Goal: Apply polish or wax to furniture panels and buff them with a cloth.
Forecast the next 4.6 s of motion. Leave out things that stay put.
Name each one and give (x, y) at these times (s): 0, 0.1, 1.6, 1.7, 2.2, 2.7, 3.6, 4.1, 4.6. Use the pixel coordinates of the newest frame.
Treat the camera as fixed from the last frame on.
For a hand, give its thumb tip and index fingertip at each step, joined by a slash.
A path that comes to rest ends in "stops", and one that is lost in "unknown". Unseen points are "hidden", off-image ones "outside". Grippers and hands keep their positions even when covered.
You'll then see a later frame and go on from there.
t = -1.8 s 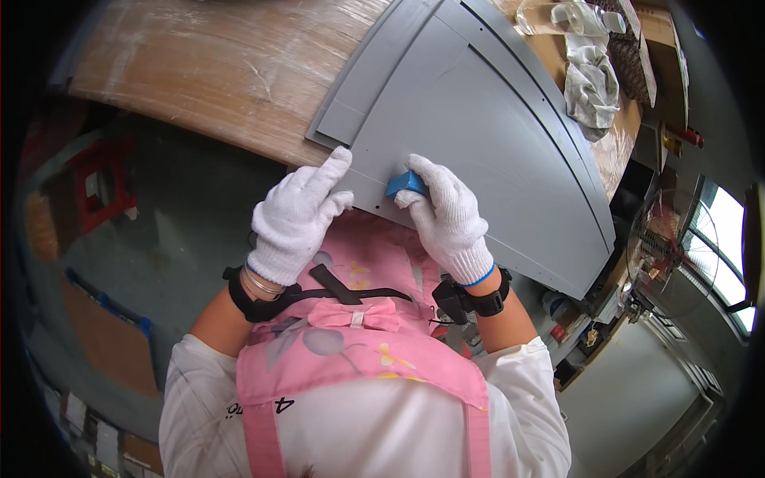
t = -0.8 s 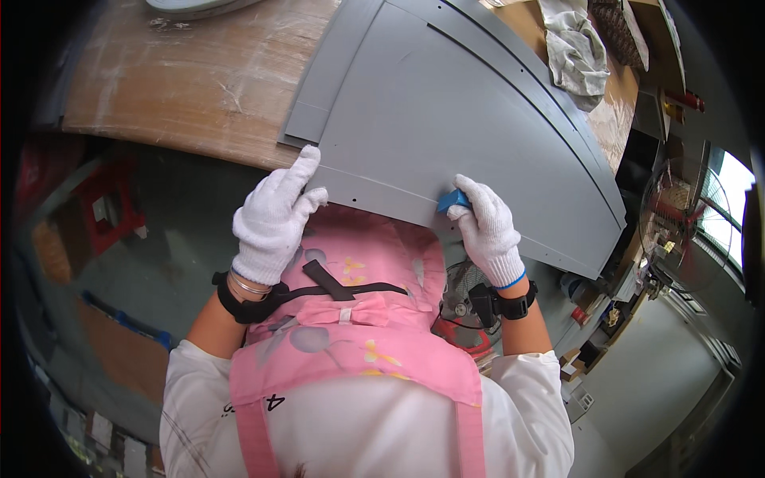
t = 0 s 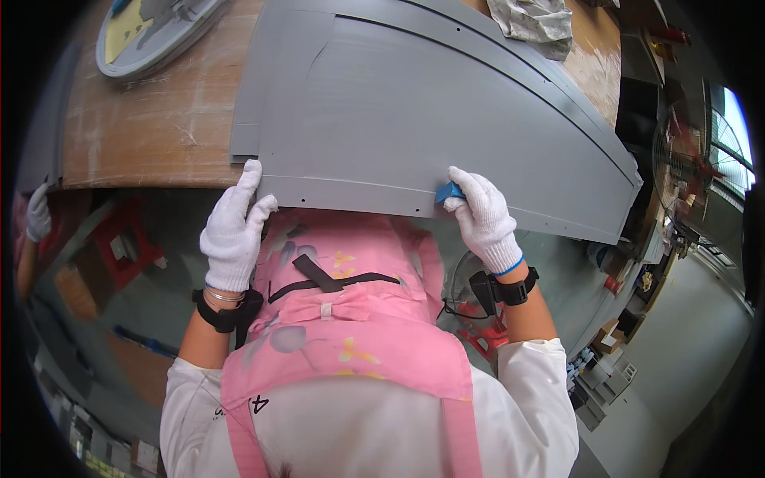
small blue sponge block: (449, 194) (465, 196) (498, 204) (516, 210) (543, 214) (545, 215) (555, 211) (560, 207) (572, 216)
left hand: (266, 201)/(254, 159) (266, 201)/(253, 161) (246, 197)/(232, 163) (244, 198)/(231, 164) (236, 197)/(226, 165) (234, 194)/(219, 165) (261, 301)/(236, 283) (310, 358)/(294, 352) (349, 321)/(332, 316)
right hand: (451, 202)/(452, 172) (468, 204)/(470, 176) (500, 211)/(504, 187) (518, 213)/(525, 192) (541, 218)/(550, 199) (545, 218)/(552, 200) (556, 213)/(561, 199) (563, 207)/(567, 194) (573, 218)/(576, 204)

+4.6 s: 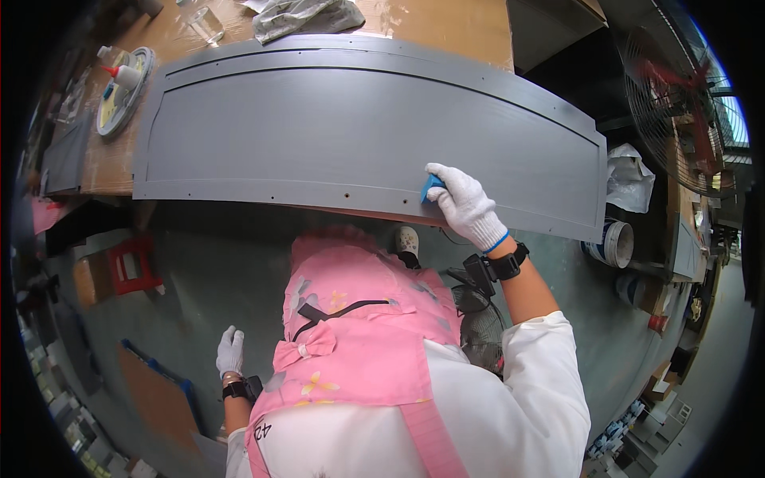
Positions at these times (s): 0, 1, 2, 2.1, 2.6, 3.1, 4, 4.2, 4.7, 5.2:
small blue sponge block: (432, 185) (446, 185) (521, 202) (506, 198) (486, 196) (545, 210) (582, 222) (587, 223) (593, 226) (572, 220)
left hand: (238, 333)/(233, 329) (277, 351)/(269, 348) (291, 313)/(281, 308) (296, 307)/(285, 303) (303, 305)/(293, 301) (306, 301)/(296, 298) (346, 207)/(337, 187) (368, 198)/(364, 184) (361, 186)/(352, 186) (358, 185)/(347, 182)
right hand: (436, 188)/(434, 166) (446, 190)/(444, 170) (522, 206)/(522, 187) (512, 205)/(511, 185) (489, 207)/(485, 186) (544, 214)/(545, 195) (584, 226)/(585, 210) (589, 225)/(591, 210) (596, 228)/(598, 214) (575, 222)/(579, 206)

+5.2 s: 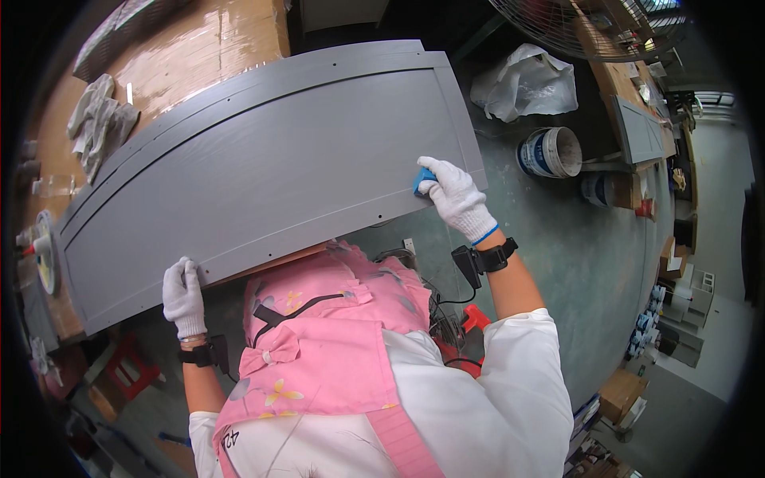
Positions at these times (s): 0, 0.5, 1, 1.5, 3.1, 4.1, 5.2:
small blue sponge block: (424, 180) (476, 172) (470, 161) (463, 136) (505, 157) (302, 151) (108, 206)
left hand: (189, 265)/(185, 264) (189, 265)/(186, 263) (189, 266)/(186, 265) (191, 268)/(188, 265) (190, 267)/(186, 264) (166, 326)/(152, 319) (89, 311)/(80, 305)
right hand: (430, 180)/(428, 159) (477, 179)/(479, 158) (474, 165)/(471, 150) (467, 138)/(462, 130) (507, 158)/(509, 146) (310, 135)/(295, 152) (114, 213)/(102, 198)

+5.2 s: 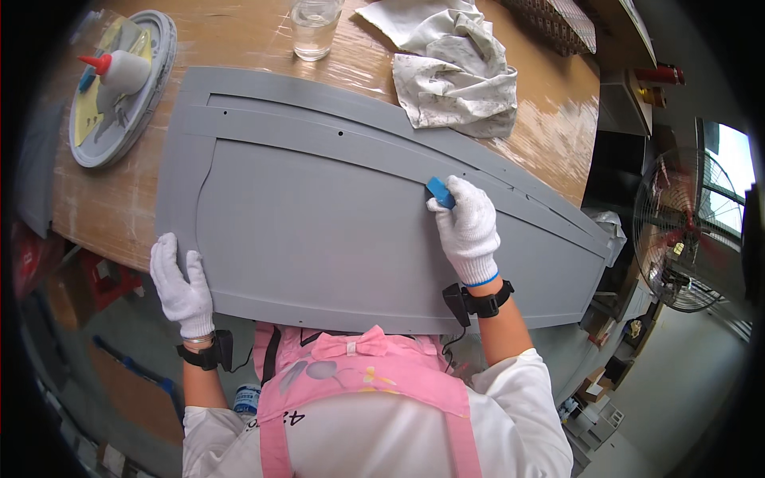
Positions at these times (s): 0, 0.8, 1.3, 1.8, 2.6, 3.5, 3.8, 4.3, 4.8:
small blue sponge block: (440, 192) (264, 149) (256, 148) (282, 153) (475, 203) (563, 240) (553, 233) (589, 250) (590, 253)
left hand: (191, 253)/(169, 234) (201, 255)/(178, 237) (200, 252)/(178, 237) (198, 251)/(177, 236) (241, 274)/(221, 258) (372, 279)/(371, 258) (362, 274)/(359, 254) (348, 271)/(346, 253) unknown
right hand: (431, 202)/(447, 180) (272, 163)/(264, 143) (259, 156)/(253, 139) (289, 162)/(288, 150) (473, 211)/(486, 209) (559, 240)/(570, 236) (551, 238)/(561, 235) (587, 252)/(595, 248) (587, 254)/(595, 250)

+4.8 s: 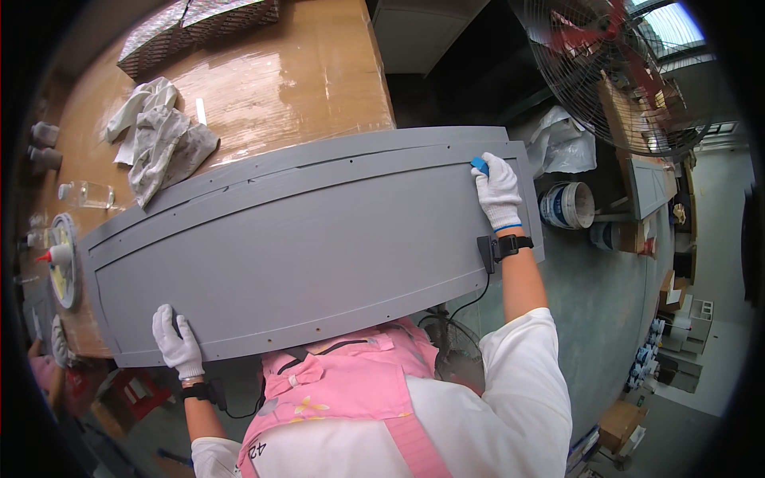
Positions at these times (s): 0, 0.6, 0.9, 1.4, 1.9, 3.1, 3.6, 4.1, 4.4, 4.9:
small blue sponge block: (479, 165) (502, 162) (462, 166) (252, 242) (151, 284) (144, 312) (207, 288) (199, 288) (200, 288) (207, 291)
crumpled gray-stained white cloth: (170, 153) (170, 153) (170, 153) (170, 153) (170, 153) (272, 146) (408, 277) (525, 241) (515, 245) (514, 218)
right hand: (477, 169)/(485, 156) (500, 163)/(507, 154) (459, 170)/(469, 155) (254, 230)/(251, 232) (152, 278)/(161, 299) (286, 155)/(297, 131) (395, 306)/(407, 295) (526, 241)/(536, 239) (522, 244)/(531, 240) (520, 207)/(526, 203)

